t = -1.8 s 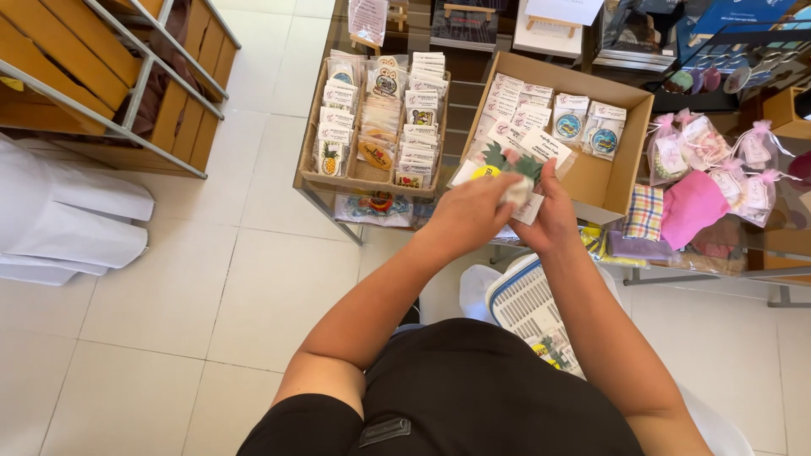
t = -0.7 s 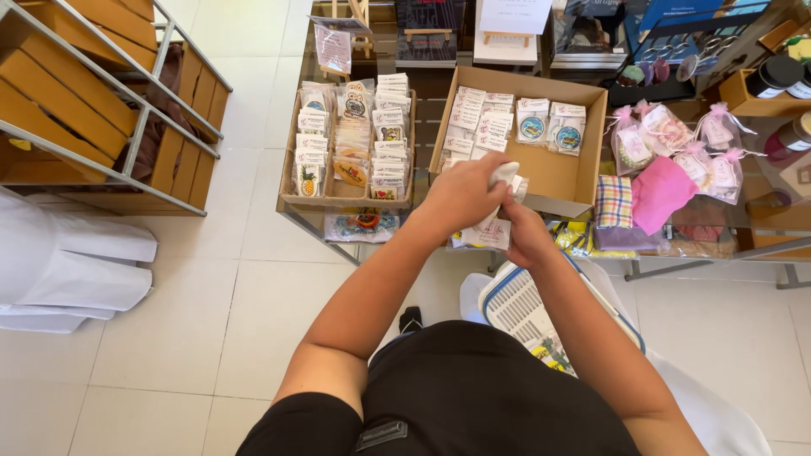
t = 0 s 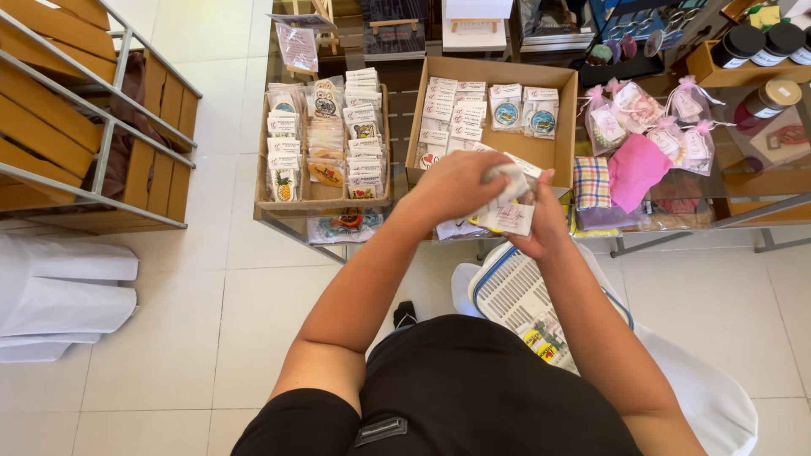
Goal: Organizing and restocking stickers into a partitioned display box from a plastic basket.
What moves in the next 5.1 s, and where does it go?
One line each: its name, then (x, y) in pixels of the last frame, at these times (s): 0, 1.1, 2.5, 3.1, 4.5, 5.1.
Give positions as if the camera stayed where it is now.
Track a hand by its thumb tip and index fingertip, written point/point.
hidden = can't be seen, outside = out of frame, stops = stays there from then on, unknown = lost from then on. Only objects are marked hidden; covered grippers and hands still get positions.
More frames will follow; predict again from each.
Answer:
white wiping cloth: (507, 181) (546, 148) (472, 77) (481, 96) (494, 148) (489, 192)
yellow pineapple sticker packet: hidden hidden (505, 166) (495, 153) stops
yellow pineapple sticker packet: (517, 196) (566, 137) (535, 185) (536, 158) (530, 201) (510, 188)
left hand: (498, 178)/(508, 164) (555, 177)/(549, 172) (482, 97)/(488, 85) (490, 119)/(502, 106) (486, 157)/(490, 137) (491, 183)/(497, 173)
right hand: (556, 168)/(502, 169) (618, 143)/(547, 124) (520, 169)/(518, 171) (533, 145)/(524, 139) (543, 191)/(541, 185) (519, 176)/(525, 175)

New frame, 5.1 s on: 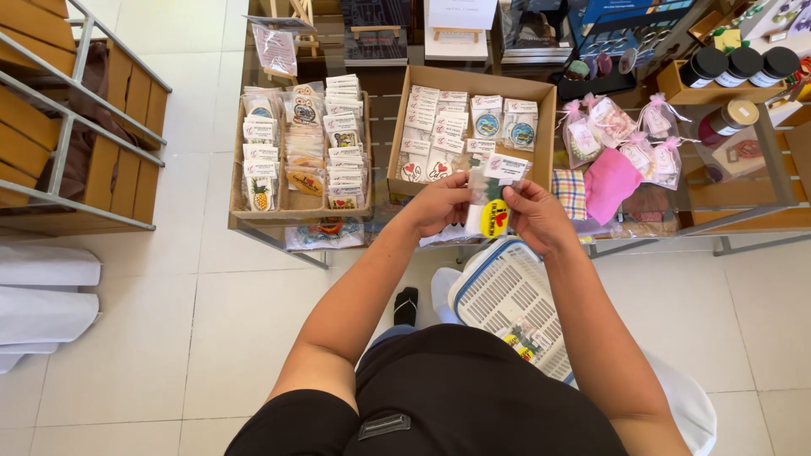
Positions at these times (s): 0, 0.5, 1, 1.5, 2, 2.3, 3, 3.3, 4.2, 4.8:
white wiping cloth: (476, 203) (478, 199) (461, 180) (453, 147) (456, 133) (454, 131) (462, 153) (474, 208) (521, 372) (532, 345)
yellow pineapple sticker packet: (497, 199) (512, 180) (519, 164) (514, 145) (482, 173) (477, 174) (475, 164) stops
left hand: (479, 193)/(485, 184) (472, 196)/(477, 182) (451, 181)/(452, 170) (448, 152)/(452, 138) (449, 136)/(455, 123) (446, 136)/(452, 124) (454, 162)/(457, 149) (469, 216)/(470, 204) (512, 408)/(523, 367) (522, 356)/(529, 333)
right hand: (506, 188)/(512, 186) (525, 176)/(525, 173) (532, 163)/(539, 160) (526, 138)/(532, 137) (490, 164)/(499, 156) (491, 167)/(505, 158) (508, 158)/(505, 144) (480, 221)/(481, 205) (513, 378)/(517, 368) (546, 354)/(550, 352)

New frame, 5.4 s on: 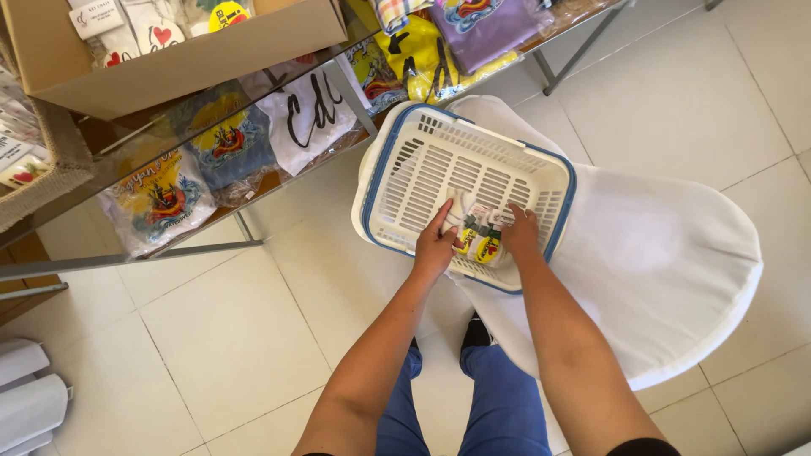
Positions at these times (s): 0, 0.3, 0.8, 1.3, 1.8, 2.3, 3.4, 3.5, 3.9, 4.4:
white wiping cloth: (457, 212) (455, 210) (436, 233) (271, 290) (177, 307) (86, 316) (43, 187) (19, 184) outside outside
yellow pineapple sticker packet: (489, 241) (490, 241) (487, 233) (344, 315) (233, 318) (197, 276) (157, 129) (120, 128) (50, 151) (87, 184)
left hand: (453, 229)/(450, 201) (447, 228)/(443, 200) (428, 255)/(423, 220) (280, 324)/(257, 273) (192, 343)/(154, 287) (121, 355)/(68, 315) (46, 227)/(39, 181) (20, 227)/(28, 180) outside outside
right hand: (501, 226)/(509, 205) (496, 227)/(501, 223) (495, 221)/(501, 213) (365, 276)/(373, 254) (252, 303)/(257, 269) (228, 258)/(217, 233) (209, 89)/(182, 99) (187, 77)/(156, 113) (102, 134)/(83, 107) (130, 174)/(103, 133)

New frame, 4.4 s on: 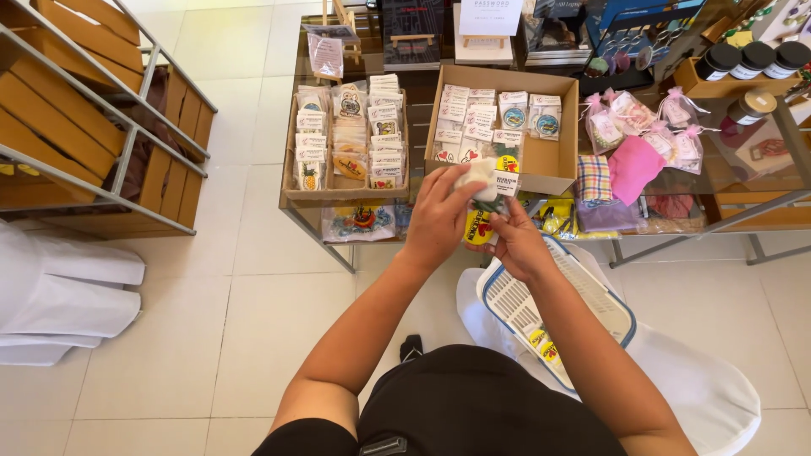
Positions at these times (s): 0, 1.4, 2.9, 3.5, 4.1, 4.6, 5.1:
white wiping cloth: (478, 179) (461, 183) (533, 190) (522, 145) (519, 131) stops
yellow pineapple sticker packet: (487, 212) (485, 209) (544, 194) (566, 160) (549, 169) (546, 174) (553, 169)
left hand: (466, 195)/(483, 184) (447, 200)/(459, 177) (523, 204)/(536, 174) (518, 153)/(520, 131) (513, 141)/(519, 119) stops
right hand: (492, 214)/(493, 194) (513, 203)/(480, 200) (549, 206)/(550, 179) (571, 177)/(578, 154) (563, 180)/(555, 164) (557, 180)/(550, 172) (570, 179)/(556, 163)

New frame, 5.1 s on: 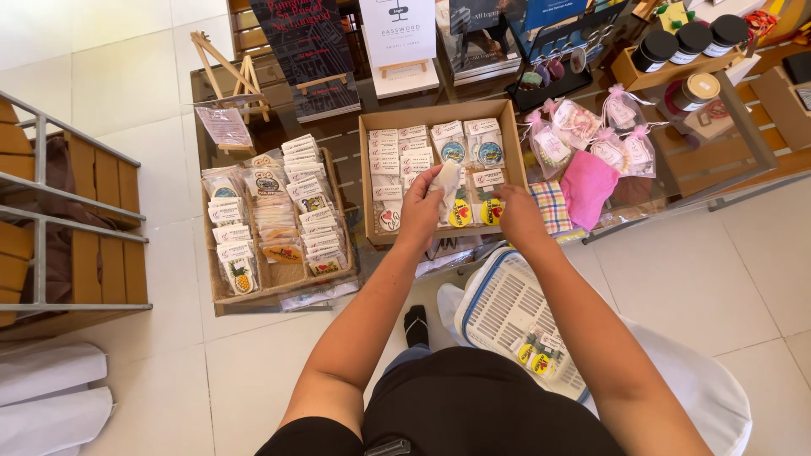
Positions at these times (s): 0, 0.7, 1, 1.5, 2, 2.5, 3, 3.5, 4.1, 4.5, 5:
white wiping cloth: (446, 182) (498, 293) (529, 360) (529, 379) (525, 346) (526, 340) (521, 346) (520, 369) (561, 430) outside (440, 428)
yellow pineapple sticker packet: hidden hidden hidden hidden (531, 361) (523, 357) (526, 355) (558, 355) (558, 396) (531, 438) (454, 368)
left hand: (442, 195)/(443, 167) (491, 298)/(489, 272) (525, 373)/(524, 342) (529, 383)/(522, 359) (523, 357)/(517, 342) (524, 348)/(521, 334) (517, 354)/(514, 338) (517, 373)/(513, 353) (546, 440)/(568, 424) outside (421, 439)/(438, 430)
right hand: (509, 209)/(491, 194) (579, 306)/(581, 293) (579, 364)/(580, 351) (574, 381)/(578, 376) (543, 368)/(545, 361) (533, 347)/(540, 349) (536, 357)/(538, 358) (572, 356)/(573, 356) (586, 400)/(584, 399) (552, 438)/(545, 435) (477, 366)/(466, 363)

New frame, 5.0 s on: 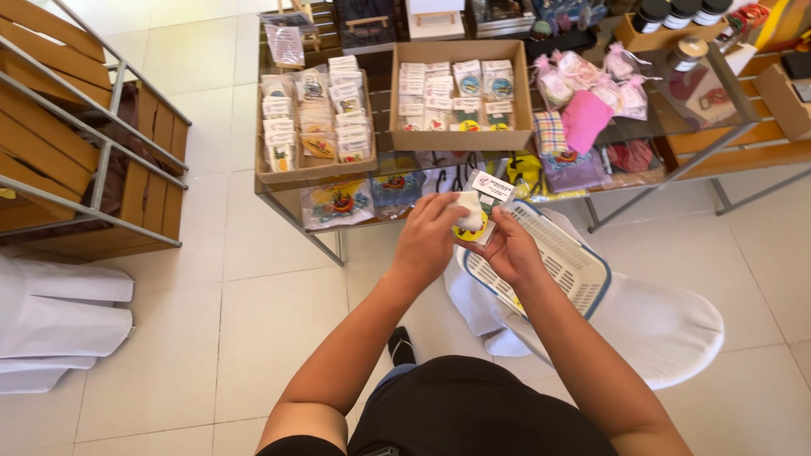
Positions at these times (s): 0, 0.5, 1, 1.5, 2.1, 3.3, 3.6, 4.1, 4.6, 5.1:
white wiping cloth: (469, 210) (390, 152) (409, 145) (413, 126) (466, 125) (484, 101) (476, 105) (471, 98) (470, 102) (471, 109)
yellow pineapple sticker packet: (478, 212) (418, 190) (431, 191) (455, 162) (480, 136) (516, 95) (490, 101) (505, 113) (510, 125) (501, 136)
left hand: (452, 219)/(467, 214) (372, 166)/(390, 157) (390, 156)/(407, 155) (406, 138)/(408, 118) (469, 137)/(461, 114) (464, 110)/(484, 105) (472, 114)/(475, 90) (462, 104)/(464, 84) (460, 111)/(463, 92) (464, 120)/(466, 100)
right hand: (499, 208)/(489, 206) (427, 192)/(426, 182) (437, 191)/(437, 181) (466, 159)/(464, 149) (483, 133)/(481, 117) (559, 76)/(518, 81) (512, 87)/(496, 82) (515, 118)/(524, 104) (520, 135)/(520, 122) (525, 134)/(516, 125)

